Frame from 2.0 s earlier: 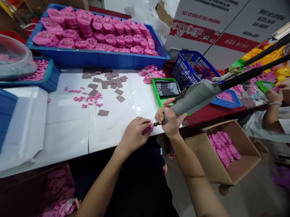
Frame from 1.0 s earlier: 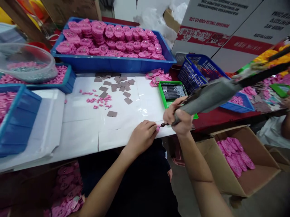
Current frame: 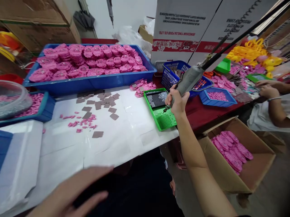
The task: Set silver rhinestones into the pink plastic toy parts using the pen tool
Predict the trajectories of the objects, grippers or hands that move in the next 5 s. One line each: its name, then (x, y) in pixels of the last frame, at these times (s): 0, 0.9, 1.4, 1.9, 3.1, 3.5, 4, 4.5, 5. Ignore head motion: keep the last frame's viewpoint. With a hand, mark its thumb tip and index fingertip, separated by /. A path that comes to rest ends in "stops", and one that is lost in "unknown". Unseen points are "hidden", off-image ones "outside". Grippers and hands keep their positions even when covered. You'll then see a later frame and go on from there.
grey electric screwdriver (pen tool): (185, 86) (183, 87) (185, 86) (198, 91) (156, 107) (177, 106) (190, 85) (187, 86) (170, 114)
pink plastic toy part: (140, 93) (139, 92) (134, 95) (123, 140) (138, 140) stops
left hand: (107, 176)/(116, 155) (141, 96)/(144, 90) (132, 97)/(134, 94) (123, 149)/(125, 138) (142, 138)/(141, 136) stops
right hand: (171, 87)/(171, 90) (169, 91)/(170, 92) (169, 91)/(170, 92) (182, 88)/(183, 87) (133, 119)/(140, 116) (157, 110)/(159, 108) (173, 88)/(175, 89) (172, 87)/(174, 90) (147, 122)/(151, 119)

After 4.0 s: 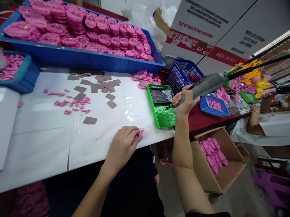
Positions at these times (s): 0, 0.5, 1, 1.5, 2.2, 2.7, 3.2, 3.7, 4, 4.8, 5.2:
grey electric screwdriver (pen tool): (202, 89) (198, 89) (186, 115) (171, 112) (184, 112) (214, 91) (202, 91) (197, 90) (198, 89) (224, 104) (183, 109)
pink plastic toy part: (143, 85) (143, 85) (143, 85) (143, 85) (143, 85) (143, 85) (143, 85) (143, 86) (144, 86) (137, 134) (137, 134)
right hand: (184, 88)/(184, 89) (183, 87)/(183, 90) (158, 120)/(160, 117) (142, 120)/(149, 117) (158, 124)/(158, 119) (194, 90)/(195, 90) (185, 89)/(185, 91) (182, 90)/(182, 91) (181, 90)/(182, 90) (195, 101)/(196, 100) (155, 114)/(158, 112)

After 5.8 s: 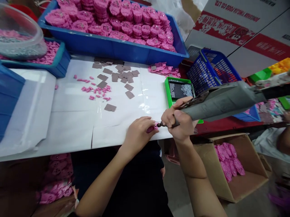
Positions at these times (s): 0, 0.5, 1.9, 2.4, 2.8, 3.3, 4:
grey electric screwdriver (pen tool): (211, 105) (208, 107) (235, 89) (239, 90) (222, 119) (213, 117) (208, 110)
right hand: (175, 108)/(177, 107) (174, 109)/(177, 107) (213, 85)/(213, 88) (219, 85)/(218, 89) (186, 118)/(187, 116) (177, 116)/(179, 114) (178, 117)/(179, 113)

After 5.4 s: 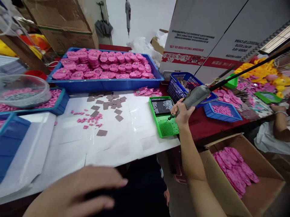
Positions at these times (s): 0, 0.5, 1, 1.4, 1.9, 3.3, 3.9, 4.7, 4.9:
grey electric screwdriver (pen tool): (193, 100) (191, 102) (193, 101) (210, 106) (178, 117) (178, 115) (178, 117) (162, 115) (177, 115)
pink plastic toy part: (139, 93) (140, 93) (140, 118) (143, 140) (143, 140) (142, 139) (142, 140) (142, 143) (144, 143)
left hand: (117, 177)/(127, 168) (143, 97)/(141, 93) (135, 120)/(139, 114) (145, 141)/(145, 136) (148, 140)/(148, 138) (147, 143)/(148, 140) (146, 143)/(147, 142) (145, 141)/(143, 143) (149, 142)/(147, 142)
right hand: (177, 101)/(179, 102) (180, 103)/(181, 103) (177, 103)/(180, 101) (187, 105)/(189, 105) (158, 120)/(160, 119) (157, 118)/(159, 118) (155, 120)/(158, 120) (141, 123)/(147, 121) (156, 122)/(158, 120)

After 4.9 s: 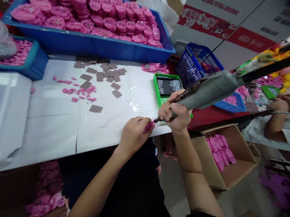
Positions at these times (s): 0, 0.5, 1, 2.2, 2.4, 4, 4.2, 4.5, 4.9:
grey electric screwdriver (pen tool): (202, 96) (229, 80) (217, 78) (202, 104) (199, 104) (255, 80) (227, 81) (220, 84) (216, 83)
pink plastic toy part: hidden hidden hidden hidden hidden (156, 66) (156, 66) (153, 71) (148, 73)
left hand: (153, 125)/(150, 124) (152, 125)/(154, 121) (153, 126)/(153, 122) (151, 124)/(152, 123) (151, 124)/(152, 123) (116, 136)/(124, 126) (149, 84)/(148, 80) (152, 77)/(151, 75) (148, 77)/(147, 73)
right hand: (171, 103)/(171, 101) (206, 79)/(205, 83) (198, 77)/(198, 81) (171, 106)/(173, 106) (166, 106)/(170, 106) (223, 77)/(222, 80) (210, 77)/(209, 79) (202, 82)/(202, 83) (197, 82)/(197, 84)

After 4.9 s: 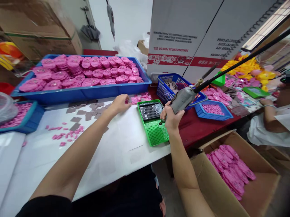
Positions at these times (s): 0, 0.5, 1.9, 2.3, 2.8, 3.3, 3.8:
grey electric screwdriver (pen tool): (180, 102) (180, 102) (181, 102) (190, 109) (163, 133) (178, 126) (183, 101)
pink plastic toy part: (129, 101) (125, 114) (134, 154) (134, 154) (134, 154) (132, 157) (133, 157)
left hand: (131, 104)/(129, 100) (125, 117)/(124, 108) (139, 154)/(141, 151) stops
right hand: (165, 104)/(166, 105) (166, 104)/(167, 105) (166, 101)/(169, 106) (170, 108)/(174, 108) (141, 134)/(146, 132) (155, 124)/(159, 122) (168, 99)/(170, 103)

